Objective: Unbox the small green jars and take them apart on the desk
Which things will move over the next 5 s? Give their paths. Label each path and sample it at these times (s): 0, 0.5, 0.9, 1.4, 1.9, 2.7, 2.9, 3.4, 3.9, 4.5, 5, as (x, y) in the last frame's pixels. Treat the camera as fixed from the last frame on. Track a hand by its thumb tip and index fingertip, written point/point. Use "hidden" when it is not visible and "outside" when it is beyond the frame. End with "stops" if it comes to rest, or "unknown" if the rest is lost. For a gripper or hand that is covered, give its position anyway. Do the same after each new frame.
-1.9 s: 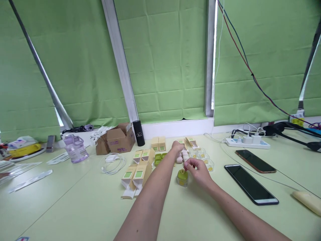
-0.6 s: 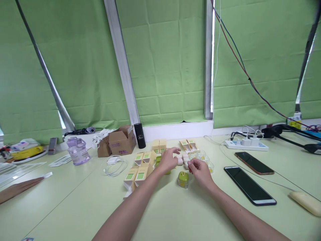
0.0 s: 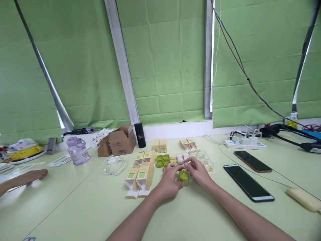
green square jar lid: (184, 175) (179, 165) (181, 164) (181, 163) (178, 165) (177, 168) (177, 169) (177, 169) (172, 162) (167, 160) (167, 163)
clear plastic jar base: (185, 181) (179, 169) (181, 167) (183, 166) (182, 168) (181, 170) (181, 170) (181, 170) (182, 168) (193, 157) (201, 166)
small gold lid ornament: (185, 172) (177, 160) (176, 160) (175, 160) (175, 160) (173, 165) hidden hidden hidden hidden hidden
left hand: (183, 184)/(185, 170) (179, 168)/(176, 160) (176, 165)/(177, 161) (176, 166)/(177, 161) (175, 161)/(177, 163) (175, 164)/(174, 165) (175, 166)/(175, 168) (174, 168)/(175, 171) (169, 160)/(169, 162) (165, 156)/(163, 161) (166, 158)/(165, 162)
right hand: (184, 163)/(185, 164) (181, 170)/(181, 164) (185, 165)/(181, 164) (185, 164)/(183, 162) (182, 167)/(182, 158) (180, 173)/(180, 161) (180, 176)/(178, 163) (179, 176)/(178, 163) (183, 173)/(180, 161) (197, 162)/(194, 163) (206, 167)/(202, 169)

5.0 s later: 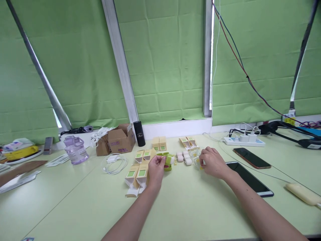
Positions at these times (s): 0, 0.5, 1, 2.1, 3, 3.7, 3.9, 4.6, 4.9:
green square jar lid: (168, 161) (168, 160) (168, 161) (175, 160) stops
left hand: (167, 155)/(165, 160) (168, 155)/(165, 160) (168, 160)/(167, 162) (168, 158)/(168, 161) (175, 160)/(174, 158) (176, 162)/(175, 157) (176, 161)/(176, 158) (174, 161)/(176, 159) (174, 166)/(174, 156)
right hand: (206, 165)/(203, 166) (206, 164)/(203, 164) (189, 161)/(182, 155) (177, 158)/(176, 157) (176, 166)/(175, 158) (177, 166)/(172, 160) stops

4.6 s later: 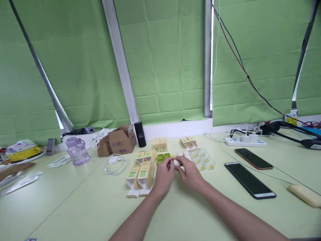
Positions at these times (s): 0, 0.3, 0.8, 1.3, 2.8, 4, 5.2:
white inner jar cup: (177, 163) (177, 163) (175, 161) (179, 161) (176, 162) (179, 158) (188, 151)
left hand: (175, 162)/(177, 160) (175, 167)/(175, 157) (177, 166)/(171, 160) (175, 168)/(175, 161) (172, 159)/(176, 159) (179, 161)/(175, 158) (173, 161)/(170, 154)
right hand: (178, 166)/(173, 162) (180, 166)/(173, 159) (179, 164)/(177, 157) (177, 165)/(177, 158) (177, 165)/(174, 160) (179, 159)/(177, 159) (190, 149)/(190, 149)

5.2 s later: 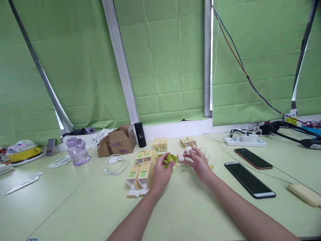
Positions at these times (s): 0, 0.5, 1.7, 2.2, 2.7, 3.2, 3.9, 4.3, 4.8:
green square jar lid: (172, 159) (171, 159) (171, 159) (171, 159) (172, 158) (175, 159) (177, 159) stops
white inner jar cup: (188, 151) (189, 152) (181, 162) (182, 163) (182, 164) hidden hidden hidden hidden
left hand: (173, 161)/(170, 154) (173, 161)/(170, 154) (172, 160)/(169, 154) (172, 161)/(169, 154) (176, 163)/(171, 154) (179, 164)/(171, 158) (177, 161)/(174, 159) (175, 160)/(172, 158) (174, 160)/(173, 159)
right hand: (190, 149)/(189, 149) (186, 153)/(187, 147) (186, 164)/(179, 158) (187, 165)/(181, 160) (185, 163)/(181, 157) (178, 165)/(177, 156) stops

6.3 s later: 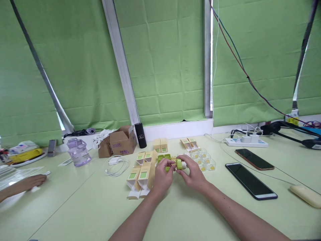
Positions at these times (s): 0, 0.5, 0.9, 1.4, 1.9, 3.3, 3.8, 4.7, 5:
left hand: (175, 165)/(175, 166) (174, 164)/(175, 163) (174, 166)/(174, 158) (176, 168)/(175, 157) (176, 169)/(177, 160) (176, 170)/(179, 161) (175, 169)/(178, 160) (175, 169)/(177, 159) (171, 167)/(173, 158)
right hand: (179, 170)/(177, 159) (179, 169)/(176, 159) (179, 166)/(175, 155) (182, 168)/(177, 158) (183, 163)/(178, 162) (183, 163)/(180, 167) stops

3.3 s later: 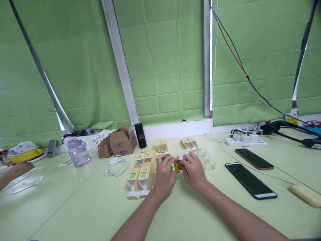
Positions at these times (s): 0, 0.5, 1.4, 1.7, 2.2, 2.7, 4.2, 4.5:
green square jar lid: (177, 165) (176, 165) (175, 164) (173, 162) (167, 157) (166, 157) (167, 157) (163, 153)
left hand: (176, 170)/(179, 161) (175, 169)/(178, 160) (175, 169)/(177, 159) (171, 167)/(173, 158) (166, 162)/(164, 154) (166, 161)/(163, 153) (165, 156)/(167, 159) (166, 156)/(163, 159)
right hand: (183, 163)/(180, 167) (183, 163)/(180, 167) (182, 163)/(179, 167) (181, 164)/(179, 167) (179, 164)/(176, 166) (176, 164)/(174, 165) (177, 181)/(178, 185) (177, 181)/(178, 185)

